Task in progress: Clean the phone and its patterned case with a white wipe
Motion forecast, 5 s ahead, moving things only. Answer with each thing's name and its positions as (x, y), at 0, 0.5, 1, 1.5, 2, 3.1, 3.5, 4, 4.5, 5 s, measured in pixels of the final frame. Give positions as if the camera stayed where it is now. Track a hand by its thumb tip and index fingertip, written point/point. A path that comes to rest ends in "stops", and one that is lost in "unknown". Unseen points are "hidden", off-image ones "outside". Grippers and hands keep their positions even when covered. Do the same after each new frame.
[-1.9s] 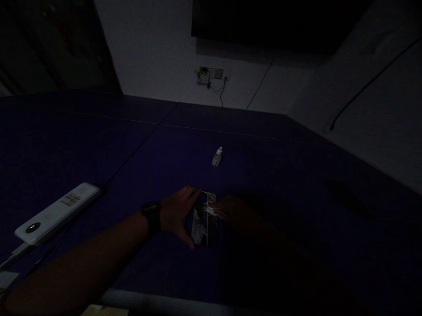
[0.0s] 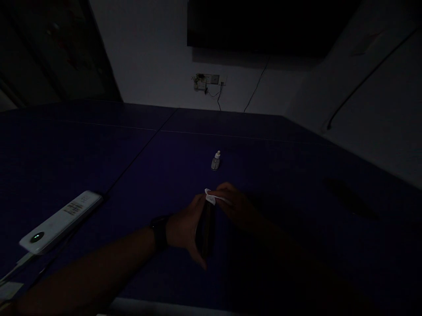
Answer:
patterned phone case: (206, 228) (207, 224) (207, 226) (207, 231) (209, 231) (208, 231) (210, 235) (212, 235) (207, 221) (214, 235)
white wipe: (211, 197) (210, 236) (210, 246) (211, 206) (212, 205) (211, 234) (213, 213) (214, 206) (211, 257) (217, 218)
left hand: (202, 283)/(215, 193) (202, 282)/(210, 192) (204, 283)/(210, 192) (202, 281)/(215, 195) (204, 283)/(215, 194) (204, 287)/(211, 192) (206, 286)/(213, 192) (208, 288)/(217, 193) (205, 275)/(205, 185) (220, 252)/(215, 193)
right hand: (216, 199)/(206, 195) (218, 243)/(203, 236) (217, 253)/(204, 250) (215, 212)/(202, 207) (216, 209)/(204, 206) (218, 240)/(205, 236) (217, 218)/(207, 213) (218, 209)/(209, 207) (218, 269)/(203, 258) (225, 224)/(212, 217)

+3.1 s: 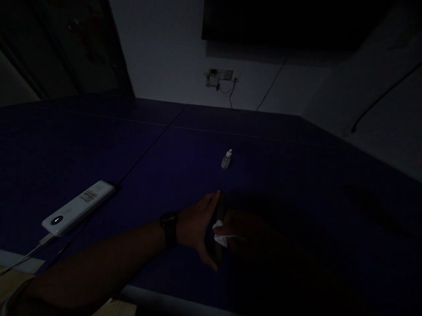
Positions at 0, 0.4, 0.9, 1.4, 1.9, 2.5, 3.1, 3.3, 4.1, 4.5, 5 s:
patterned phone case: (217, 230) (218, 234) (220, 234) (216, 220) (225, 234) (236, 218) (234, 217) (233, 217) (233, 214) (233, 216) (233, 218)
white wipe: (220, 233) (222, 212) (224, 205) (220, 256) (228, 218) (246, 195) (253, 221) (248, 197) (242, 193) (244, 193) (244, 200)
left hand: (210, 285)/(221, 190) (213, 284)/(224, 191) (214, 286)/(227, 192) (211, 273)/(216, 183) (230, 252)/(227, 192) (239, 257)/(245, 195) (238, 253)/(239, 192) (237, 251)/(238, 191) (238, 245)/(237, 191) (238, 251)/(237, 191) (239, 253)/(239, 193)
right hand: (227, 240)/(214, 235) (227, 217)/(216, 211) (228, 208)/(218, 206) (226, 269)/(212, 256) (236, 224)/(223, 217) (249, 200)/(232, 192) (256, 228)/(239, 218) (252, 206)/(235, 199) (246, 198)/(231, 192) (248, 199)/(231, 196) (247, 208)/(230, 201)

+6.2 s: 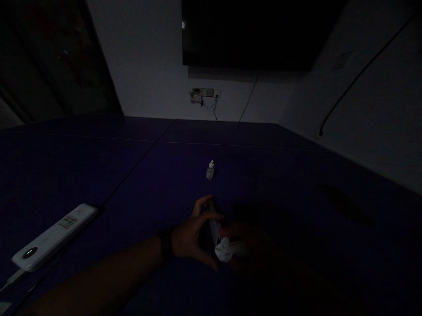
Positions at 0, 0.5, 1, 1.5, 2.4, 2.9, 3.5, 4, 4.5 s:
patterned phone case: (214, 229) (213, 233) (215, 241) (215, 233) (215, 235) (215, 240) (215, 242) (215, 240) (216, 239)
white wipe: (226, 250) (224, 257) (218, 211) (224, 252) (221, 231) (219, 221) (218, 205) (221, 239) (222, 210)
left hand: (212, 287)/(222, 218) (211, 292)/(212, 200) (216, 295)/(216, 201) (216, 293)/(211, 199) (213, 294)/(211, 201) (215, 295)/(215, 201) (215, 297)/(220, 202) (211, 299)/(213, 201) (214, 296)/(214, 199)
right hand: (226, 262)/(218, 235) (222, 262)/(217, 254) (211, 208)/(213, 210) (217, 254)/(216, 246) unknown

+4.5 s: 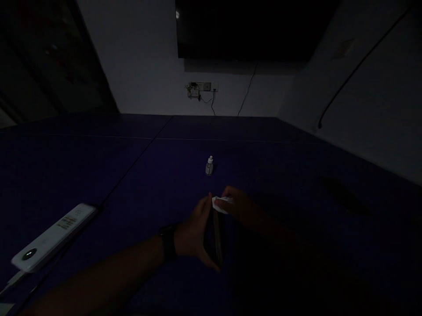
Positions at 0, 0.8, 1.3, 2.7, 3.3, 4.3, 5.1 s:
patterned phone case: (217, 233) (219, 235) (223, 238) (225, 244) (212, 218) (217, 228) (218, 229)
white wipe: (222, 205) (226, 213) (230, 211) (233, 239) (234, 202) (221, 207) (213, 208)
left hand: (216, 289)/(214, 194) (224, 269)/(215, 197) (227, 284)/(222, 205) (229, 290)/(222, 213) (209, 214)/(206, 186) (215, 242)/(210, 193) (209, 266)/(209, 201)
right hand: (214, 200)/(222, 202) (219, 213)/(227, 211) (222, 211)/(232, 215) (225, 236)/(229, 233) (228, 196)/(238, 203) (222, 205)/(218, 205) (214, 213)/(207, 212)

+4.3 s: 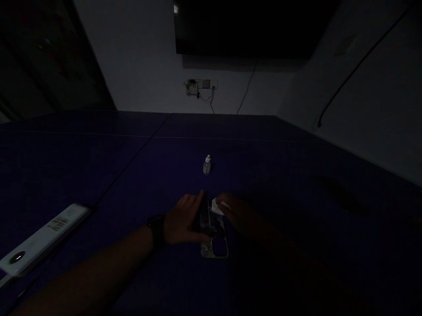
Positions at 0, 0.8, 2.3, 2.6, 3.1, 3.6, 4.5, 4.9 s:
white wipe: (218, 207) (210, 208) (213, 207) (206, 215) (210, 215) (206, 234) (211, 231) (214, 204)
left hand: (211, 243)/(208, 194) (205, 268)/(207, 201) stops
right hand: (219, 206)/(215, 205) (211, 214)/(204, 213) (212, 214)/(205, 212) (208, 223)/(202, 222) (212, 222)/(207, 222) (208, 243)/(205, 243) (214, 241)/(208, 239) (216, 211)/(210, 208)

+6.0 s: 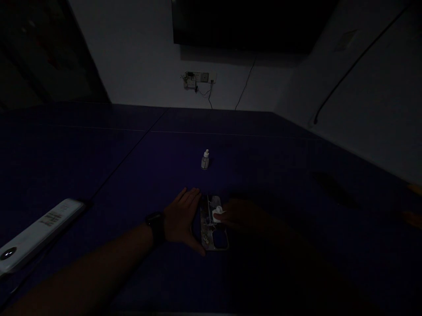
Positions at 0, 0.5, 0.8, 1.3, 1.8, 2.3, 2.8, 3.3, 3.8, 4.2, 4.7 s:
patterned phone case: (214, 223) (214, 224) (213, 223) (211, 223) (209, 213) (175, 189) (176, 190) (174, 196) stops
white wipe: (218, 214) (219, 202) (221, 214) (261, 190) (265, 194) (265, 194) (260, 195) (257, 191) (252, 197) (247, 200) (249, 207)
left hand: (207, 256)/(204, 196) (206, 257)/(205, 197) (206, 258)/(205, 197) (194, 237)/(215, 205) (197, 224)/(210, 201) (189, 196)/(168, 195) (202, 193)/(185, 191) (234, 210)/(230, 190) (241, 260)/(234, 189) (245, 253)/(236, 190) (243, 252)/(236, 192)
right hand: (220, 221)/(216, 221) (221, 209)/(213, 207) (226, 218)/(218, 218) (265, 190)/(255, 190) (266, 195)/(255, 192) (264, 192)/(256, 192) (261, 195)/(251, 193) (260, 194)/(251, 190) (256, 199)/(245, 195) (253, 208)/(242, 205) (254, 212)/(243, 209)

